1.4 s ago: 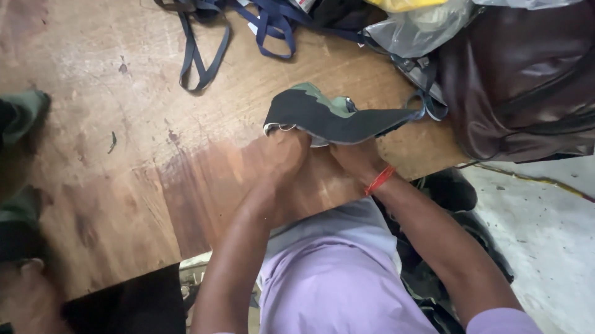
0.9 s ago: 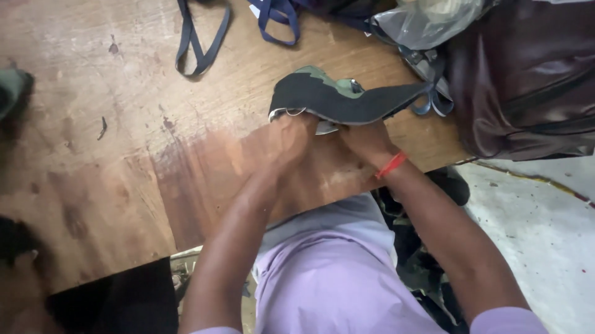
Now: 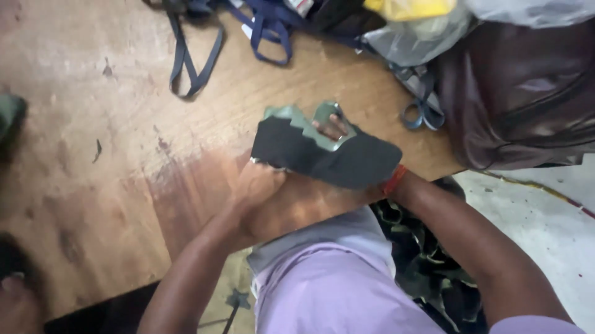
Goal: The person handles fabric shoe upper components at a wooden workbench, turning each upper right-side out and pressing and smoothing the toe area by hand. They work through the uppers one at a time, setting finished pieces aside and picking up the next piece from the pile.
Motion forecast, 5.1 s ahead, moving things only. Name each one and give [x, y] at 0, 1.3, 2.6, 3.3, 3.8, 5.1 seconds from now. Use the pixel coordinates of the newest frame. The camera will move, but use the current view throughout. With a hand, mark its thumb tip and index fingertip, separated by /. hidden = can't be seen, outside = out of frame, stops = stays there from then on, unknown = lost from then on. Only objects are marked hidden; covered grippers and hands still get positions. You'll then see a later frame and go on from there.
black and green shoe upper: [321, 150] [317, 127] [290, 132] [285, 116] [355, 148] [447, 237]
left hand: [280, 174]/[281, 173] [295, 162]/[291, 166] [253, 173]/[247, 179] [250, 133]/[242, 94] [324, 226]/[312, 195] [386, 286]/[404, 272]
right hand: [329, 167]/[311, 141] [304, 152]/[300, 139] [309, 152]/[289, 130] [276, 168]/[280, 155] [374, 145]/[361, 114] [471, 188]/[464, 193]

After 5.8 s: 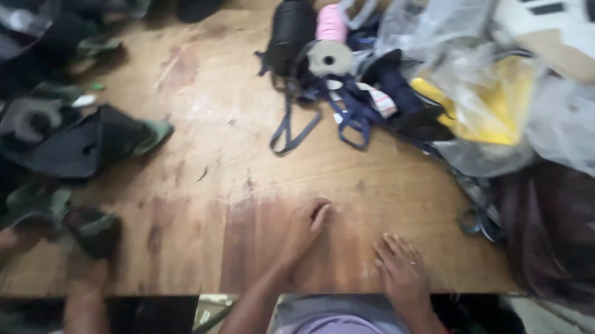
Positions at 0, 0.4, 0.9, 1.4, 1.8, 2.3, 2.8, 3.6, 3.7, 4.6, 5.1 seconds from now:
black and green shoe upper: [88, 144] [88, 144] [92, 168] [302, 192] [371, 234] [365, 264] [346, 235] [349, 225] [357, 223] [362, 192] [374, 167]
left hand: [325, 207]/[328, 204] [318, 209]/[318, 202] [150, 167]/[125, 158] [339, 242]/[354, 227] [357, 281]/[362, 264] [350, 301]/[364, 270] [326, 255]/[336, 232] [349, 314]/[388, 308] [360, 316]/[385, 299] [362, 201]/[365, 182] [367, 187]/[364, 181]
right hand: [379, 263]/[379, 245] [372, 261]/[372, 246] [369, 260]/[369, 244] [379, 264]/[392, 230] [393, 295]/[404, 237] [397, 324]/[399, 251] [412, 319]/[436, 302] [423, 278]/[395, 264] [431, 248]/[423, 242] [357, 256]/[347, 229] [384, 182]/[382, 171]

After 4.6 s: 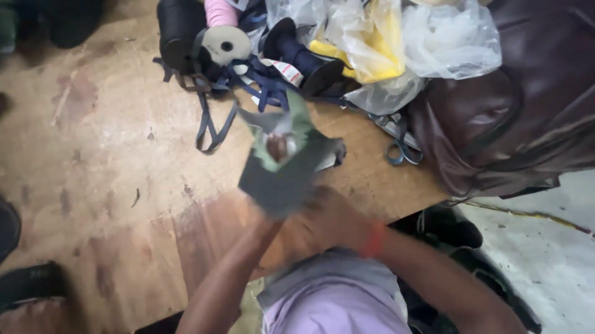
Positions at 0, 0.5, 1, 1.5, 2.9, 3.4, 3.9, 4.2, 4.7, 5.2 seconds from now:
black and green shoe upper: [284, 162] [296, 137] [305, 147] [302, 152] [306, 151] [319, 169] [314, 166] [319, 161] [294, 126] [303, 153]
left hand: [293, 172]/[289, 153] [292, 158]/[291, 153] [295, 170]/[298, 160] [305, 171]/[302, 160] [321, 196]/[309, 173] [315, 184]/[310, 166] [303, 180]/[298, 170] [295, 154]/[296, 143] [295, 172]/[296, 155] [307, 171]/[300, 143]
right hand: [295, 222]/[279, 201] [313, 148]/[309, 139] [316, 172]/[308, 152] [321, 166]/[326, 157] [302, 163]/[301, 151] [308, 172]/[304, 157] [305, 174]/[299, 157] [310, 183]/[302, 164] [325, 177]/[313, 159] [324, 179]/[316, 165]

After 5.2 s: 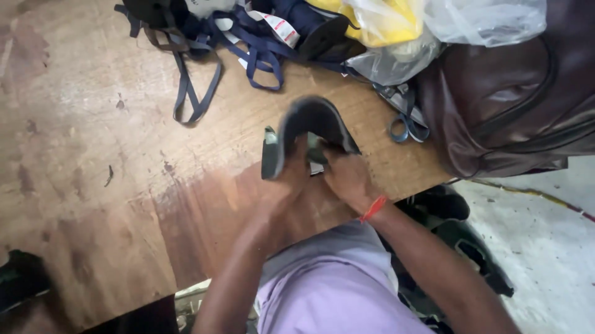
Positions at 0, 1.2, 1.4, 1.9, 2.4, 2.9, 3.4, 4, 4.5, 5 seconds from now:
black and green shoe upper: [305, 135] [313, 145] [314, 163] [313, 150] [312, 145] [315, 143] [258, 156] [288, 159] [289, 145] [291, 158]
left hand: [310, 156]/[304, 125] [308, 161]/[317, 145] [314, 172]/[327, 149] [311, 223]/[307, 221] [301, 193]/[306, 180] [335, 189]/[338, 178] [281, 159]/[281, 145] [306, 167]/[306, 138] [298, 138]/[300, 126] [291, 174]/[292, 149]
right hand: [327, 163]/[319, 147] [328, 172]/[323, 155] [335, 189]/[328, 168] [326, 164]/[323, 149] [321, 175]/[312, 161] [298, 169]/[292, 143] [303, 156]/[296, 145] [315, 160]/[305, 143] [324, 160]/[320, 146] [313, 203]/[317, 170]

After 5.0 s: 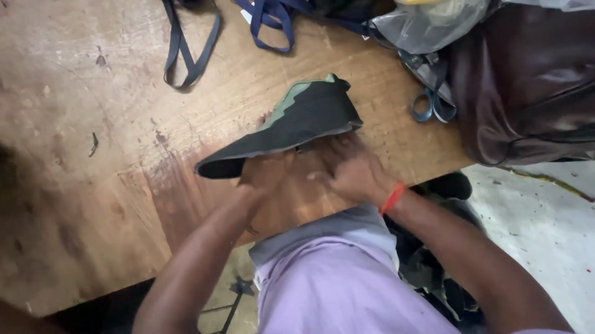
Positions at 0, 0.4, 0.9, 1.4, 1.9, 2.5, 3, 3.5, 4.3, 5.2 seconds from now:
black and green shoe upper: [288, 125] [288, 119] [299, 123] [280, 121] [312, 110] [330, 113] [329, 116] [327, 113] [339, 121] [355, 115]
left hand: [288, 143]/[290, 115] [292, 138]/[290, 118] [311, 159]/[309, 134] [323, 173]/[317, 149] [317, 133]/[294, 98] [310, 143]/[299, 113] [284, 125]/[286, 96] [288, 135]/[290, 117] [300, 149]/[307, 138] [332, 197]/[338, 151]
right hand: [311, 175]/[317, 140] [310, 170]/[310, 125] [309, 144]/[303, 126] [309, 136]/[303, 114] [322, 190]/[316, 184] [325, 116]/[311, 98] [325, 127]/[298, 101] [318, 108]/[311, 93] [338, 127]/[332, 109] [354, 123]/[343, 106]

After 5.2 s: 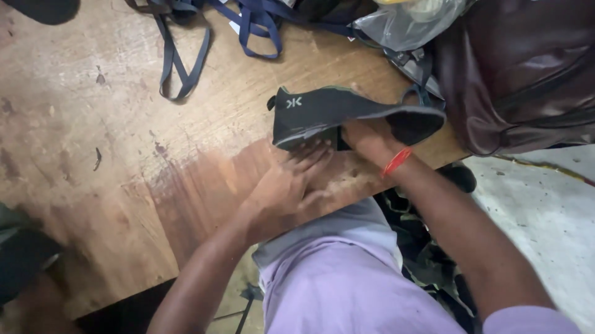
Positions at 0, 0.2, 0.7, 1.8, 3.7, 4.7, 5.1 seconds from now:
black and green shoe upper: [342, 113] [337, 122] [324, 133] [326, 114] hidden hidden hidden
black and green shoe upper: [45, 7] [45, 7] [45, 7] [45, 7] outside [251, 242] [233, 135]
left hand: [325, 195]/[327, 149] [331, 195]/[326, 161] [336, 193]/[316, 173] [272, 122]/[282, 91] [68, 41]/[14, 33] [224, 77]/[233, 43] [290, 171]/[290, 160]
right hand: [343, 122]/[332, 106] [312, 149]/[300, 134] [299, 145]/[292, 135] [291, 156]/[286, 130] [331, 218]/[336, 202] [322, 163]/[309, 131] [315, 115]/[303, 95]

